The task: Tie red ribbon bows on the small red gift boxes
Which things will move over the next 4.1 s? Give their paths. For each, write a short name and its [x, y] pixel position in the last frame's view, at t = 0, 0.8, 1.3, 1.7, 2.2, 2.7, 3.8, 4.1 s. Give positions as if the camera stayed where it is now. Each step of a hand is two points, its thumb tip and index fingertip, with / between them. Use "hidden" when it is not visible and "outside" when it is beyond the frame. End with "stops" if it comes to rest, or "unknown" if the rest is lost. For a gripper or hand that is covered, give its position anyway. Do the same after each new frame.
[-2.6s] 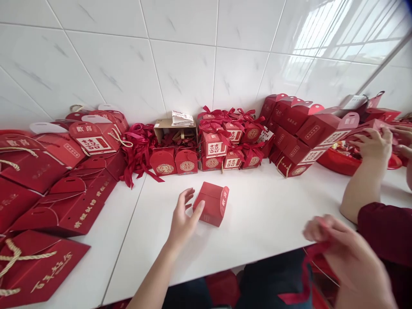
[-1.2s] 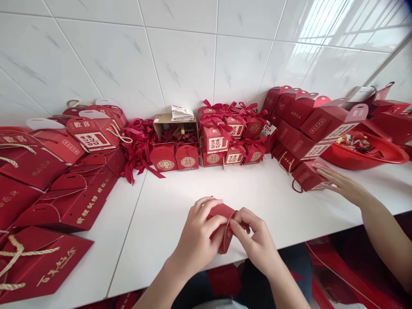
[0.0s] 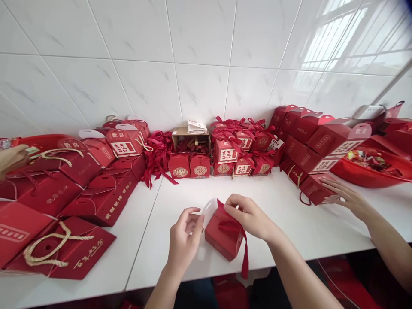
small red gift box: [222, 230] [231, 236] [234, 233] stops
red satin ribbon: [232, 225] [233, 229] [228, 219] [234, 223] [234, 224] [235, 227] [242, 226] [243, 230]
left hand: [204, 217]/[201, 214] [213, 214]/[213, 228] [185, 216]/[182, 217] [218, 220]/[217, 222] [217, 211]/[204, 222] [222, 224]/[215, 227] [226, 219]/[221, 226] [226, 222]/[216, 230]
right hand: [226, 206]/[232, 218] [217, 216]/[220, 224] [259, 239]/[260, 234] [257, 239]/[258, 246] [259, 224]/[262, 233] [257, 230]/[264, 241] [265, 226]/[279, 238] [258, 232]/[272, 241]

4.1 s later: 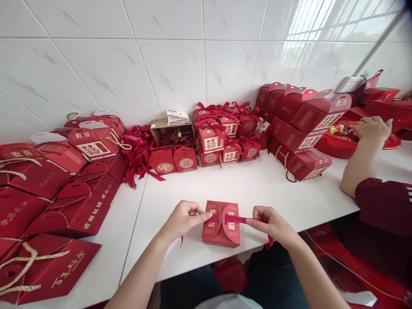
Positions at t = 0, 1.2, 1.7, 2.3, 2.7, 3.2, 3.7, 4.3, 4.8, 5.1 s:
small red gift box: [221, 223] [231, 223] [232, 222] [231, 221] [231, 220] [231, 221] [231, 221] [233, 224] [231, 229] [234, 232]
red satin ribbon: [230, 219] [228, 219] [228, 215] [230, 214] [227, 212] [229, 211] [228, 212] [232, 212] [243, 204] [246, 206]
left hand: [213, 215]/[203, 224] [203, 218]/[188, 231] [195, 212]/[185, 211] [196, 217]/[195, 207] [165, 209]/[171, 202] [171, 211]/[168, 198] [170, 216]/[166, 217] [162, 191]/[164, 189] [223, 158]/[217, 152] [222, 159]/[217, 156]
right hand: [245, 219]/[260, 224] [245, 208]/[256, 220] [260, 210]/[259, 207] [266, 214]/[258, 216] [278, 206]/[276, 202] [292, 199]/[287, 197] [299, 202]/[297, 202] [301, 188]/[303, 185] [269, 157]/[263, 160] [271, 152]/[266, 156]

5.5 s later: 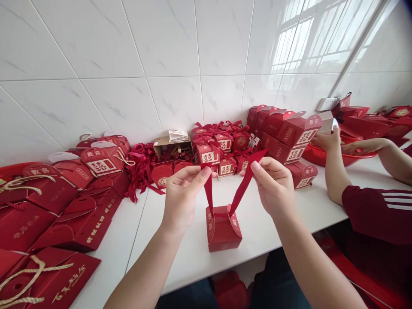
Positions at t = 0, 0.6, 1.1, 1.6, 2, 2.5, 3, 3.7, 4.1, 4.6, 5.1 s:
red satin ribbon: [232, 208] [226, 170] [221, 191] [223, 189] [224, 223] [224, 220] [224, 222] [232, 221] [233, 224] [235, 220] [236, 222]
left hand: [210, 170]/[207, 170] [227, 176]/[213, 175] [220, 187]/[215, 182] [210, 194]/[208, 182] [165, 228]/[163, 227] [212, 221]/[205, 217] [210, 220]/[195, 231] [225, 223]/[227, 225] [228, 228]/[228, 226] [233, 222]/[232, 224] [228, 219]/[232, 222]
right hand: [253, 165]/[253, 169] [230, 170]/[224, 170] [229, 183]/[219, 189] [243, 192]/[230, 186] [284, 221]/[282, 219] [239, 218]/[240, 222] [240, 219]/[247, 228] [245, 216]/[251, 234] [245, 223]/[251, 231] [238, 218]/[237, 221] [240, 223]/[241, 220]

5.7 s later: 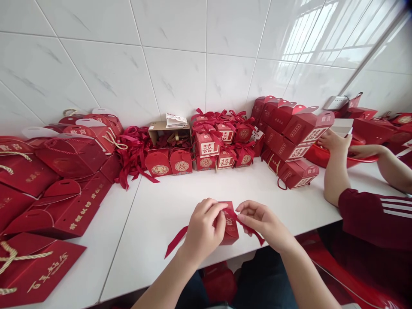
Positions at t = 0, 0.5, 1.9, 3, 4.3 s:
red satin ribbon: [234, 215] [227, 212] [222, 218] [218, 216] [217, 216]
left hand: [220, 212]/[230, 207] [218, 207]/[224, 205] [205, 214]/[197, 230] [216, 221]/[205, 223] [217, 223]/[205, 225]
right hand: [238, 215]/[237, 215] [248, 278]/[251, 293] [225, 215]/[221, 224] [227, 213]/[223, 220] [227, 214]/[220, 217]

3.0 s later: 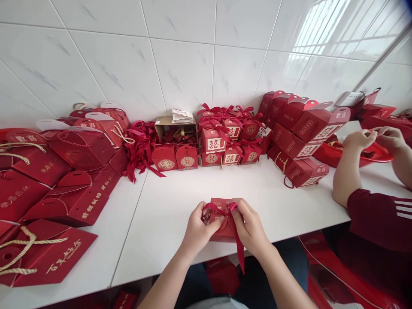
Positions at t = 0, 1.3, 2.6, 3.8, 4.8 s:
left hand: [222, 216]/[211, 217] [223, 217]/[211, 219] [215, 211]/[205, 220] [218, 210]/[210, 214] [239, 201]/[237, 217]
right hand: [234, 208]/[230, 215] [233, 209]/[226, 212] [237, 209]/[230, 211] [237, 213]/[230, 214] [229, 215]/[224, 224]

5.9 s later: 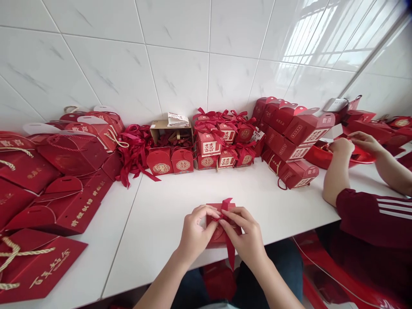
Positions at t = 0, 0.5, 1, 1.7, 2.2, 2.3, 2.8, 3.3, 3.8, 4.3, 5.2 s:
red satin ribbon: [224, 215] [225, 217] [223, 215] [225, 222] [225, 224] [224, 223] [214, 227] [215, 229] [220, 228] [221, 229] [224, 227]
left hand: [215, 219]/[219, 221] [215, 218]/[217, 222] [216, 219]/[219, 217] [215, 220]/[220, 222] [218, 221]/[223, 221] [218, 221]/[223, 220] [217, 218]/[219, 208] [215, 209]/[217, 208] [215, 216]/[219, 225] [215, 228]/[216, 228] [225, 221]/[220, 226]
right hand: [225, 219]/[220, 214] [224, 218]/[222, 226] [225, 218]/[217, 223] [235, 214]/[234, 217] [240, 240]/[236, 238] [235, 225]/[225, 215] [232, 228]/[213, 224] [233, 232]/[211, 233] [238, 232]/[216, 241] [237, 232]/[218, 243] [236, 234]/[219, 247]

